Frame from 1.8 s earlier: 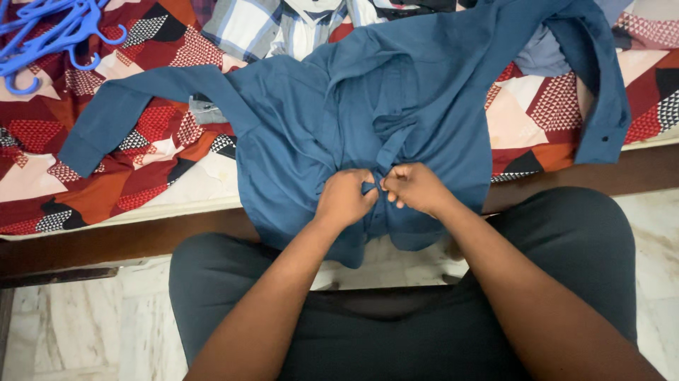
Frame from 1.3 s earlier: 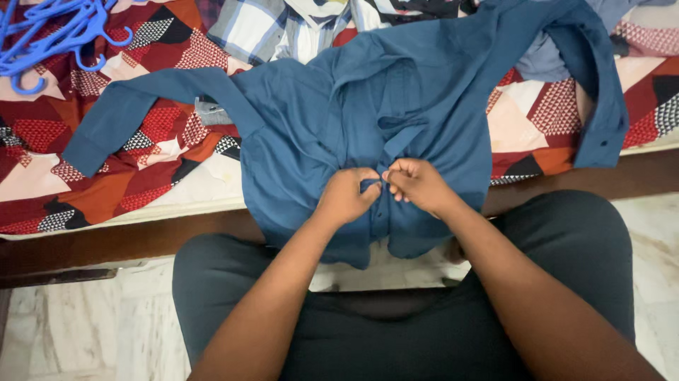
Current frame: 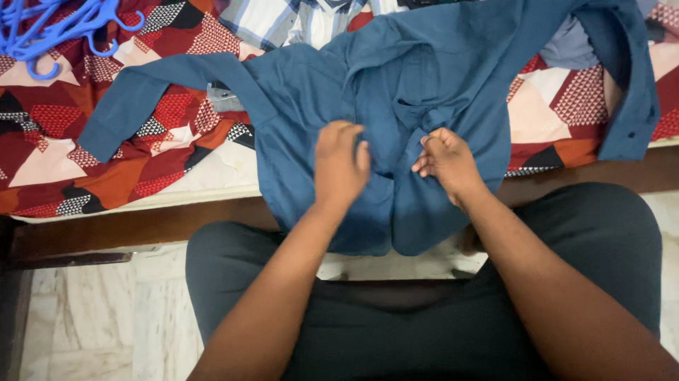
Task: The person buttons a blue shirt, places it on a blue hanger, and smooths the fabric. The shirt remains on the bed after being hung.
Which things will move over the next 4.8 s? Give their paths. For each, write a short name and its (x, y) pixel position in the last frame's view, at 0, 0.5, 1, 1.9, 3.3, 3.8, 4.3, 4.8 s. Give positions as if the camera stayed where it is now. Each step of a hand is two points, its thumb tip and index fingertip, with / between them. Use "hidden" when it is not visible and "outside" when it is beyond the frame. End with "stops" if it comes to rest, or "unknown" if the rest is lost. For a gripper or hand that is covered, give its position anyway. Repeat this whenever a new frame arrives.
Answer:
left hand: (364, 146)/(358, 131) (405, 180)/(390, 164) (397, 175)/(385, 163) (393, 167)/(385, 163) (396, 173)/(393, 173) (393, 175)/(392, 176) (395, 183)/(398, 179) (337, 150)/(333, 126)
right hand: (426, 137)/(426, 145) (452, 125)/(450, 131) (456, 120)/(451, 127) (397, 165)/(414, 171) (402, 172)/(406, 176) (404, 173)/(413, 173) (404, 169)/(414, 172) (439, 127)/(428, 143)

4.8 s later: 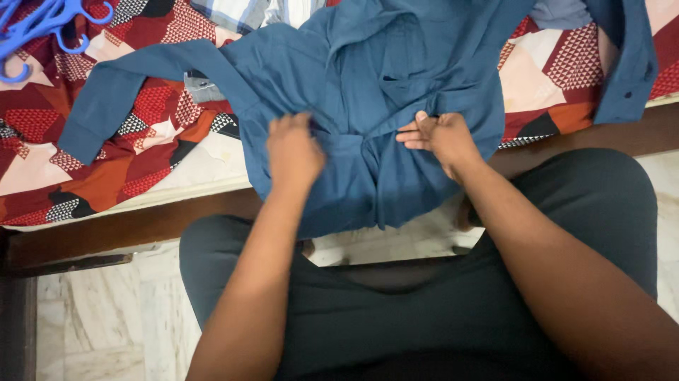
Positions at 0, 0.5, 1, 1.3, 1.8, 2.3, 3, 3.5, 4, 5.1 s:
left hand: (314, 139)/(309, 115) (370, 151)/(370, 144) (377, 151)/(365, 155) (381, 157)/(376, 153) (348, 139)/(347, 134) (394, 250)/(385, 241) (344, 136)/(334, 111) (348, 135)/(333, 105) (341, 129)/(318, 109) (265, 111)/(231, 94)
right hand: (419, 110)/(409, 128) (432, 99)/(426, 113) (394, 125)/(400, 139) (380, 146)/(382, 152) (393, 133)/(399, 141) (391, 187)/(389, 189) (428, 106)/(455, 81) (400, 150)/(411, 127) (413, 135)/(419, 135) (466, 88)/(460, 88)

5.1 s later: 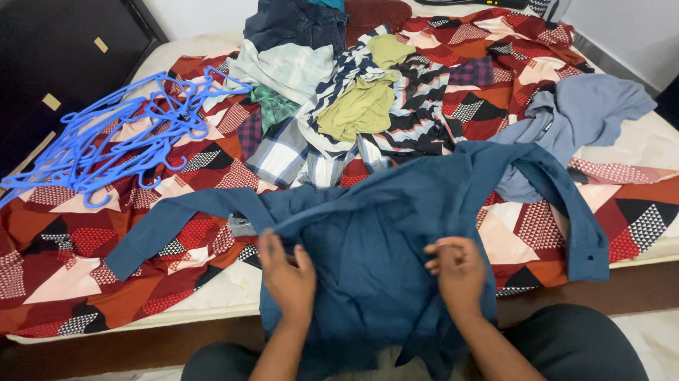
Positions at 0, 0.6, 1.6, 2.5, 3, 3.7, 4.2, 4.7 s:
dark blue long-sleeved shirt: (377, 259) (379, 264) (377, 264) (374, 265) (378, 268) (378, 264) (374, 254) (366, 244)
left hand: (298, 249)/(275, 235) (290, 251)/(276, 245) (278, 242)/(276, 227) (298, 247)/(294, 239) (278, 243)/(277, 233) (299, 246)/(291, 225) (300, 217)/(285, 177) (300, 195)/(285, 171)
right hand: (446, 245)/(443, 244) (443, 244)/(464, 224) (437, 243)/(439, 228) (428, 244)/(424, 244) (450, 232)/(461, 243) (453, 241)/(451, 221) (422, 223)/(466, 177) (399, 178)/(418, 153)

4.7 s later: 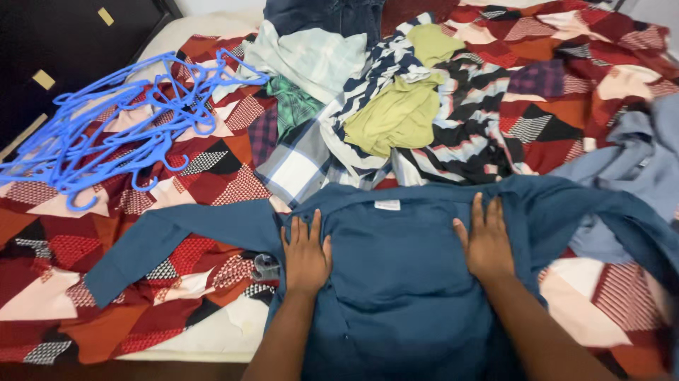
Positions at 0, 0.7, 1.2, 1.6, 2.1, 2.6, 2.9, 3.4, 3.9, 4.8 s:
dark blue long-sleeved shirt: (398, 280) (388, 254) (401, 251) (398, 253) (398, 253) (398, 253) (398, 253) (398, 253) (399, 277) (406, 277)
blue plastic hanger: (76, 171) (76, 171) (76, 171) (87, 204) (95, 187) (127, 124) (194, 164) (448, 309) (470, 299) (440, 323)
blue plastic hanger: hidden hidden hidden (123, 165) (130, 162) (189, 168) (197, 148) (241, 174) stops
left hand: (330, 234)/(314, 204) (300, 222)/(295, 203) (155, 192)/(116, 172) (144, 219)/(137, 212) (133, 219)/(133, 223) (126, 172)/(133, 163) (195, 227)/(200, 209) outside (373, 339)/(354, 314) (373, 355)/(364, 333)
right hand: (455, 222)/(481, 193) (363, 246)/(385, 225) (357, 243)/(381, 221) (356, 245)/(379, 224) (370, 279)/(385, 246) (378, 300)/(386, 265) (399, 329)/(406, 293) (463, 336)/(450, 316) (498, 297)/(501, 308) (470, 316)/(481, 322)

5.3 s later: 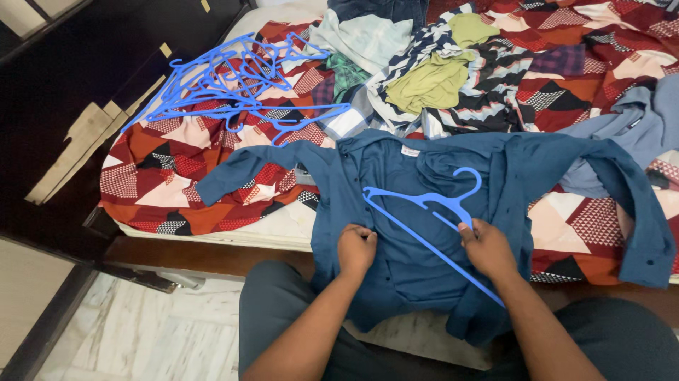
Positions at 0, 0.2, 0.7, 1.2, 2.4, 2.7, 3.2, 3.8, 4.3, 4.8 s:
dark blue long-sleeved shirt: (419, 228) (421, 223) (428, 235) (437, 235) (431, 238) (427, 246) (426, 251) (429, 266) (420, 254) (408, 251)
blue plastic hanger: (437, 224) (439, 226) (442, 229) (450, 232) (432, 242) (428, 234) (432, 249) (437, 289) (406, 256) (384, 221)
left hand: (373, 233)/(370, 235) (377, 232)/(377, 233) (428, 350)/(443, 354) (399, 350)/(410, 354) (418, 250)/(421, 242) (380, 226)/(383, 226) (412, 244)/(411, 218) (417, 270)/(428, 251) (380, 238)/(384, 218) (354, 212)/(352, 195)
right hand: (461, 226)/(467, 238) (458, 229)/(465, 242) (455, 232)/(460, 245) (471, 229)/(479, 232) (443, 232)/(443, 238) (448, 229)/(447, 238) (438, 236)/(445, 246) (457, 239)/(467, 200) (514, 218)/(508, 190) (474, 216)/(483, 218)

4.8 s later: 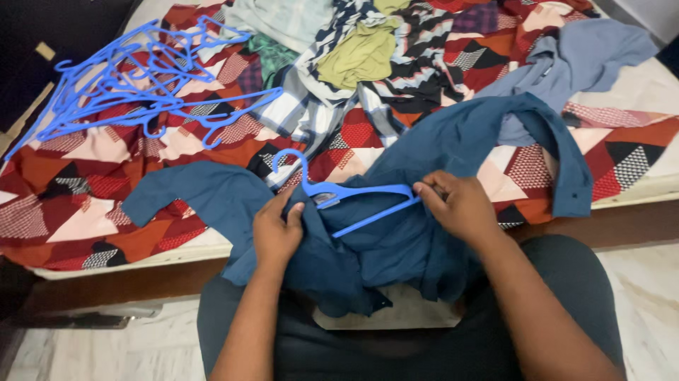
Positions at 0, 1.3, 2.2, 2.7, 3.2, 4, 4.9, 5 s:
dark blue long-sleeved shirt: (366, 228) (351, 244) (360, 245) (367, 247) (369, 249) (364, 243) (357, 255) (356, 252)
blue plastic hanger: (331, 208) (338, 213) (360, 207) (359, 207) (361, 206) (336, 204) (338, 224) (331, 218)
left hand: (298, 205)/(293, 187) (315, 209)/(313, 192) (343, 244)/(358, 233) (350, 237)/(353, 233) (350, 236)/(350, 234) (348, 243)/(341, 237) (306, 207)/(300, 210) (293, 200)/(287, 202)
right hand: (418, 189)/(426, 188) (388, 233)/(363, 224) (377, 230)/(370, 218) (369, 243)/(362, 229) (373, 235)/(372, 228) (359, 238)/(357, 229) (380, 220)/(384, 212) (382, 213)/(391, 206)

